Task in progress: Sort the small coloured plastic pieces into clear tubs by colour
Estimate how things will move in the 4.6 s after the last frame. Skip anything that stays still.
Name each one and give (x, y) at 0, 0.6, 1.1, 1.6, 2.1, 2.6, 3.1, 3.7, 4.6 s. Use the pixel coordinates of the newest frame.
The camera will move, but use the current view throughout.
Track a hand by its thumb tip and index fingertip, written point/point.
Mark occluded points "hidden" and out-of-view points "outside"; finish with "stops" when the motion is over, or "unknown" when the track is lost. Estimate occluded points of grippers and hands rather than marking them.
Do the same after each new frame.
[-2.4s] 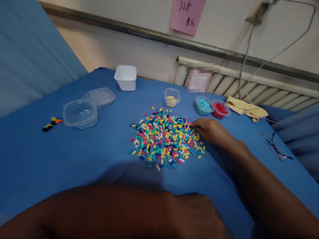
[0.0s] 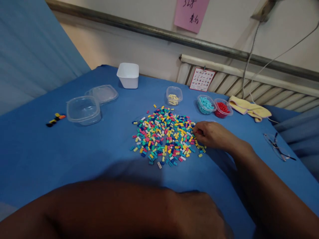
small pink plastic piece: (195, 131) (213, 124) hidden hidden hidden hidden hidden hidden hidden
small pink plastic piece: hidden hidden (191, 140) (190, 142) (191, 143) (214, 126) hidden hidden hidden
right hand: (199, 136)/(197, 138) (217, 121)/(215, 121) (195, 140)/(192, 142) (194, 143)/(192, 145) (197, 144)/(194, 147) (217, 129)/(216, 129) (188, 145)/(187, 145) (189, 143)/(187, 145) (194, 139)/(188, 141)

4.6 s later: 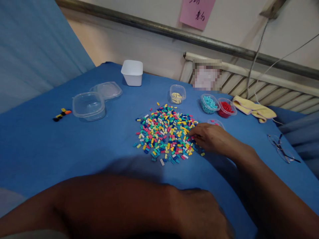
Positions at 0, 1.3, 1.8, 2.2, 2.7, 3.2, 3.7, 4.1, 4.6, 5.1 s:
left hand: outside outside outside outside outside outside outside outside (190, 151)/(192, 148) (185, 148)/(186, 151)
right hand: (196, 138)/(190, 139) (192, 139)/(189, 142) (191, 141)/(188, 146) (192, 141)/(188, 144) (194, 141)/(191, 145) (198, 135)/(196, 137) (223, 134)/(220, 131) (234, 128)/(232, 125) (231, 127)/(230, 126) (229, 128)/(228, 127)

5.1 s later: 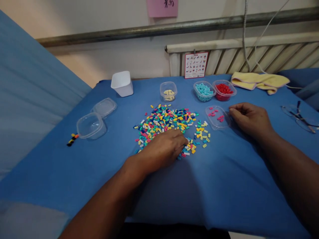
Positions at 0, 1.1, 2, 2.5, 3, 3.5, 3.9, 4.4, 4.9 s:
left hand: (183, 145)/(186, 147) (178, 136)/(183, 136) (180, 150)/(188, 149) (176, 150)/(183, 147) (179, 150)/(180, 151) (178, 149)/(178, 151) (184, 142)/(183, 144) (217, 112)/(217, 112) (186, 143)/(189, 148)

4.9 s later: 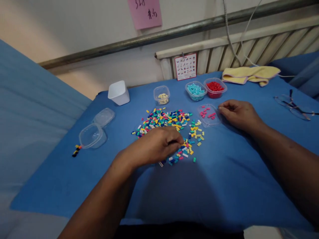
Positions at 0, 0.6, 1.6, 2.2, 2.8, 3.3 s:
small pink plastic piece: hidden hidden hidden hidden (190, 149) (193, 135)
left hand: (179, 144)/(182, 149) (183, 159)/(183, 159) (183, 144)/(184, 145) (187, 146)/(185, 151) (186, 149)/(184, 154) (188, 138)/(190, 139)

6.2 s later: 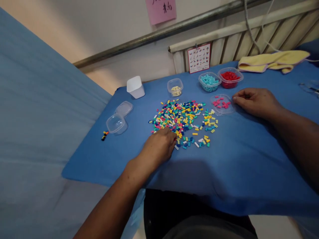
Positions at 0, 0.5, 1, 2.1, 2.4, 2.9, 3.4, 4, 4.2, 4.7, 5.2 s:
small pink plastic piece: hidden hidden hidden (179, 129) (177, 125) (173, 118) (212, 100) hidden hidden hidden hidden
left hand: (175, 140)/(175, 142) (173, 139)/(172, 144) (174, 138)/(175, 140) (179, 130)/(178, 132) (181, 131)/(180, 134) (176, 119)/(173, 118) (211, 105)/(214, 106) (176, 115)/(179, 117) (175, 123)/(180, 125) stops

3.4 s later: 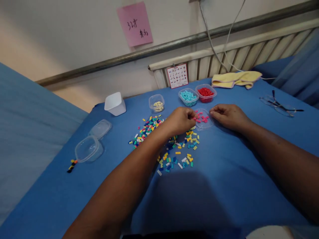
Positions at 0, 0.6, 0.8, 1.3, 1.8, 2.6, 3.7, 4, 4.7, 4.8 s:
small pink plastic piece: hidden hidden hidden (164, 145) (165, 143) (180, 123) hidden hidden hidden hidden
left hand: (194, 123)/(197, 124) (160, 136)/(163, 138) (160, 144)/(166, 146) (162, 146)/(163, 147) (160, 146)/(163, 146) (180, 135)/(181, 133) (197, 137)/(194, 129) (197, 133)/(197, 125) (195, 133)/(191, 128) (194, 134)/(193, 126)

